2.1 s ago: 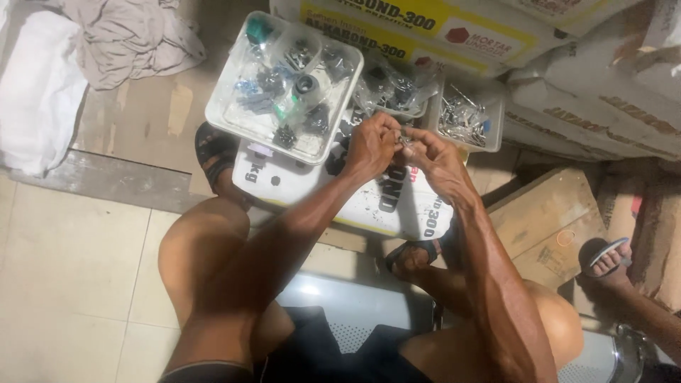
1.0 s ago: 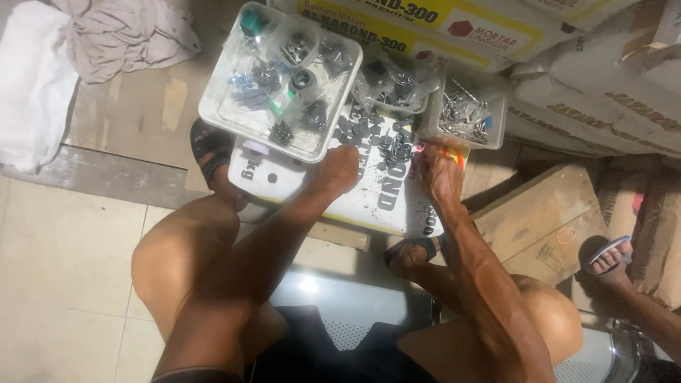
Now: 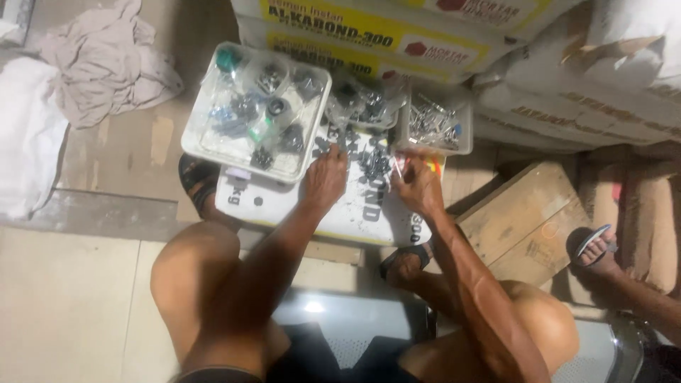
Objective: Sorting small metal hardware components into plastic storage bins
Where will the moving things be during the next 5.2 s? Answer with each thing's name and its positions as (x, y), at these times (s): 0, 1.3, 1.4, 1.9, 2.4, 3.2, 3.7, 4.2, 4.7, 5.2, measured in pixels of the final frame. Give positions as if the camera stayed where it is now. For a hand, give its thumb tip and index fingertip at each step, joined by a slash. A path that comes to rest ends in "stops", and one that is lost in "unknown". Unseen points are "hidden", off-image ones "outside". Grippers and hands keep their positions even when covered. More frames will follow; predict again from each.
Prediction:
small silver screw: (397, 168) (382, 160) (383, 161) (395, 163) (407, 165) (388, 153) (384, 159) (385, 165) (373, 163) (375, 164)
left hand: (340, 165)/(341, 164) (361, 161)/(369, 155) (357, 162)/(358, 155) (332, 182)/(334, 173) (331, 177)/(336, 164) (369, 157)/(371, 159) (352, 173)/(353, 167) (349, 160)/(349, 164) (352, 154)/(351, 148) (371, 158)/(373, 153)
right hand: (391, 174)/(404, 177) (380, 162)/(386, 162) (384, 163)/(390, 162) (398, 177)/(395, 168) (401, 175)/(403, 170) (390, 159)/(387, 145) (382, 163)/(389, 154) (383, 165)/(386, 160) (373, 169)/(375, 158) (376, 163)/(384, 145)

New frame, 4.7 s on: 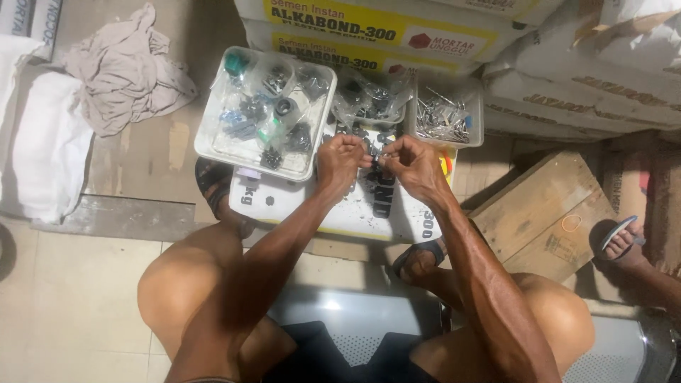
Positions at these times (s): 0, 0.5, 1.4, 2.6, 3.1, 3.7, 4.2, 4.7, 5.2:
left hand: (360, 149)/(360, 144) (380, 153)/(382, 148) (376, 169)/(378, 165) (364, 166)/(370, 160) (377, 168)/(390, 156) (390, 159)/(385, 172) (387, 167)/(383, 179) (380, 155)/(380, 159) (365, 147)/(364, 152)
right hand: (382, 164)/(383, 152) (384, 158)/(392, 139) (393, 171)/(391, 162) (385, 184)/(389, 170) (398, 161)/(396, 152) (401, 164)/(399, 155) (412, 169)/(412, 161) (395, 156)/(392, 151) (388, 176)/(390, 171)

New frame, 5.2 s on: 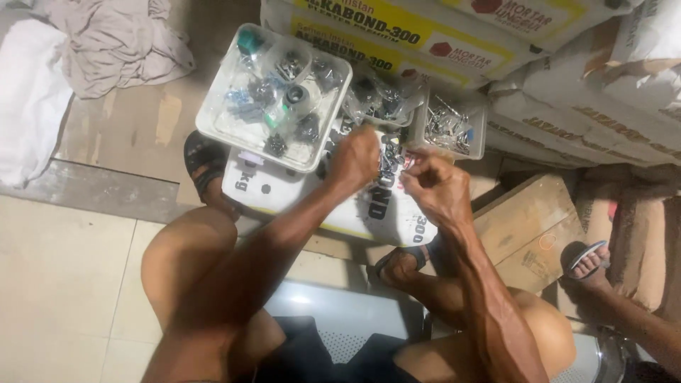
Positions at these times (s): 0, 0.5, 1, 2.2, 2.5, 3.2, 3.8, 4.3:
small silver screw: hidden hidden hidden hidden hidden (402, 150) (393, 159) (408, 163)
left hand: (375, 146)/(372, 150) (367, 172)/(366, 164) (366, 175)/(365, 174) (378, 173)/(388, 165) (376, 174)/(385, 160) (381, 157)/(384, 167) (387, 155)/(383, 149) (362, 154)/(360, 163)
right hand: (399, 176)/(403, 171) (412, 180)/(412, 181) (406, 176)/(411, 170) (397, 181)/(401, 178) (398, 180)/(404, 175) (413, 162)/(409, 147) (396, 161)/(401, 157) (405, 170)/(407, 164)

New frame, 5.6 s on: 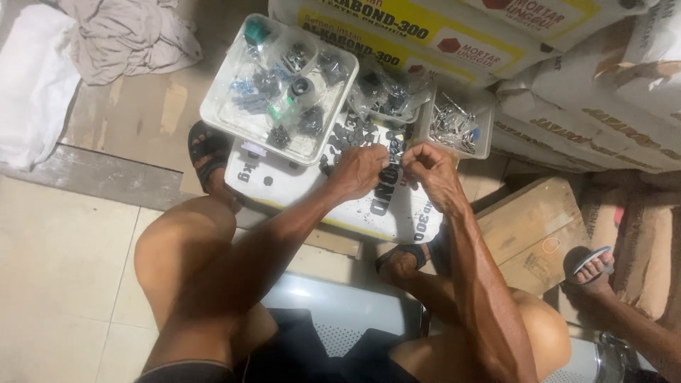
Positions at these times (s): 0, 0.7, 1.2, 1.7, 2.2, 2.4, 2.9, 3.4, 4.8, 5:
left hand: (381, 162)/(378, 169) (388, 163)/(383, 167) (363, 152)/(360, 146) (370, 153)/(368, 152) (389, 160)/(391, 167) (385, 162)/(385, 170) (389, 145)/(387, 146) (376, 154)/(376, 144) (389, 170)/(397, 167) (390, 168)/(401, 156)
right hand: (404, 166)/(403, 161) (396, 166)/(394, 160) (409, 168)/(408, 169) (397, 187)/(393, 170) (408, 155)/(410, 145) (405, 166)/(404, 156) (396, 157)/(401, 150) (395, 173)/(401, 166) (414, 158)/(415, 159) (410, 157)/(409, 158)

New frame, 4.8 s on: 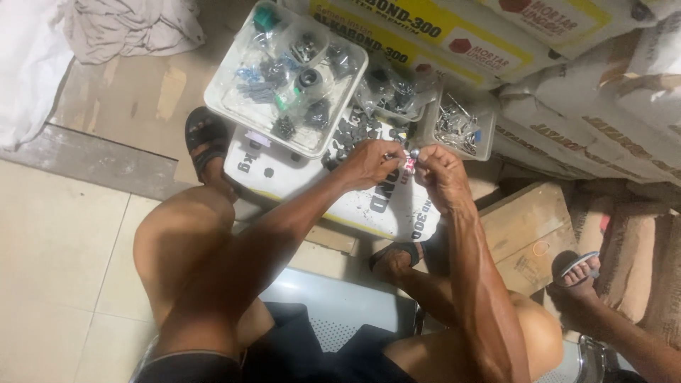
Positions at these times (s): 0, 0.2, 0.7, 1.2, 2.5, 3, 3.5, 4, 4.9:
left hand: (395, 166)/(403, 164) (395, 164)/(407, 153) (387, 160)/(391, 164) (404, 145)/(396, 136) (378, 149)/(377, 141) (375, 150)/(375, 149) (389, 152)/(398, 149) (380, 152)/(382, 158) (399, 152)/(395, 150)
right hand: (420, 156)/(420, 156) (416, 154)/(415, 155) (413, 163)/(412, 152) (411, 155)/(410, 144) (399, 150)/(406, 152) (399, 153)/(407, 157) (409, 153)/(409, 149) (406, 155)/(405, 147) (398, 152)/(410, 150)

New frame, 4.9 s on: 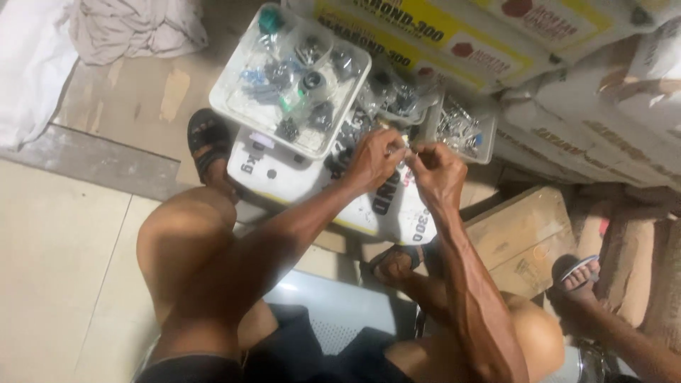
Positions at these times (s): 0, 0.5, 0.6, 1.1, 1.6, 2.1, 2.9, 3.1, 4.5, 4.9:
small silver screw: hidden hidden hidden hidden hidden hidden hidden hidden (408, 156) (422, 150)
left hand: (404, 153)/(401, 151) (397, 157)/(397, 161) (381, 147)/(382, 145) (372, 151)/(368, 153) (377, 162)/(376, 167) (390, 158)/(383, 166) (395, 154)/(391, 156) (393, 139)/(393, 140) (393, 163)/(390, 170) (412, 144)/(406, 137)
right hand: (404, 153)/(416, 152) (406, 184)/(405, 177) (406, 181)/(406, 178) (413, 187)/(415, 178) (399, 184)/(400, 176) (408, 164)/(408, 156) (403, 168)/(405, 160) (406, 169)/(406, 164) (414, 163)/(413, 152) (418, 156)/(421, 147)

